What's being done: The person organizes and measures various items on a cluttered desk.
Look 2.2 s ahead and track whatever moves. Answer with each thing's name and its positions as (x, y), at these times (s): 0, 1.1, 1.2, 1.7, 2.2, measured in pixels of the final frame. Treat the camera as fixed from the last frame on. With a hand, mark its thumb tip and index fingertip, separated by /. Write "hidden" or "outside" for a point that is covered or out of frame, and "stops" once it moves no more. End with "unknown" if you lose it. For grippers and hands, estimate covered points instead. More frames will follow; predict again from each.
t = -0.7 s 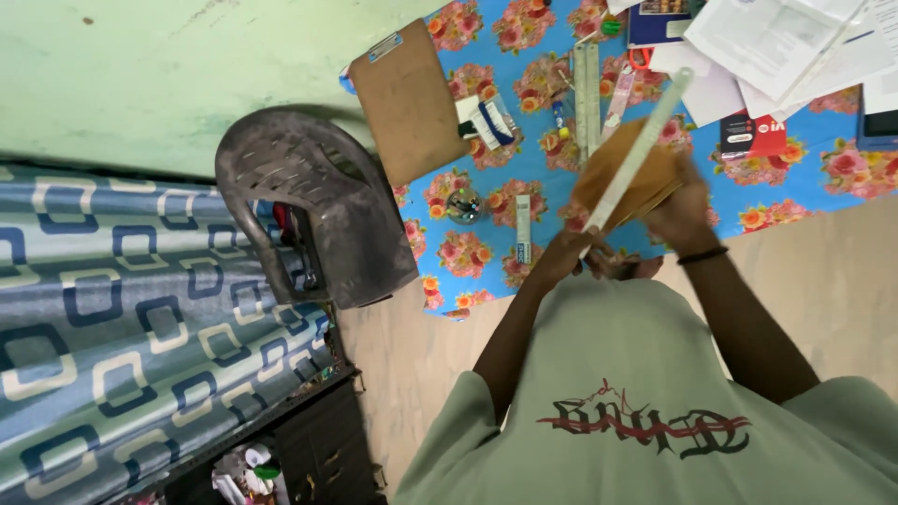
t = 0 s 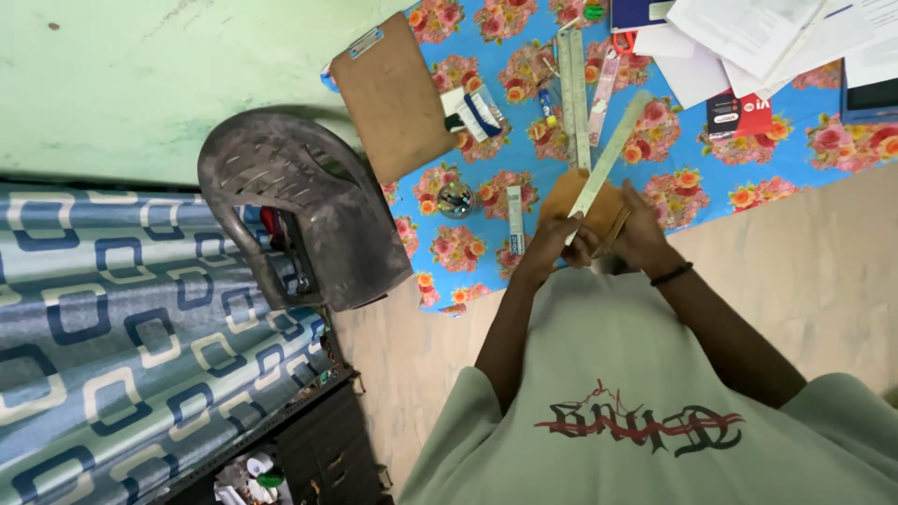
steel ruler: (608, 163) (603, 105) stops
orange-brown cloth: (589, 210) (684, 152) (677, 152) stops
left hand: (581, 213)/(594, 242) (638, 217)/(615, 192) (637, 213)/(626, 198) (606, 215)/(608, 213) (605, 219)/(606, 222)
right hand: (625, 180)/(587, 179) (750, 137)/(718, 115) (739, 140)/(710, 116) (758, 144)/(707, 113) (742, 136)/(706, 112)

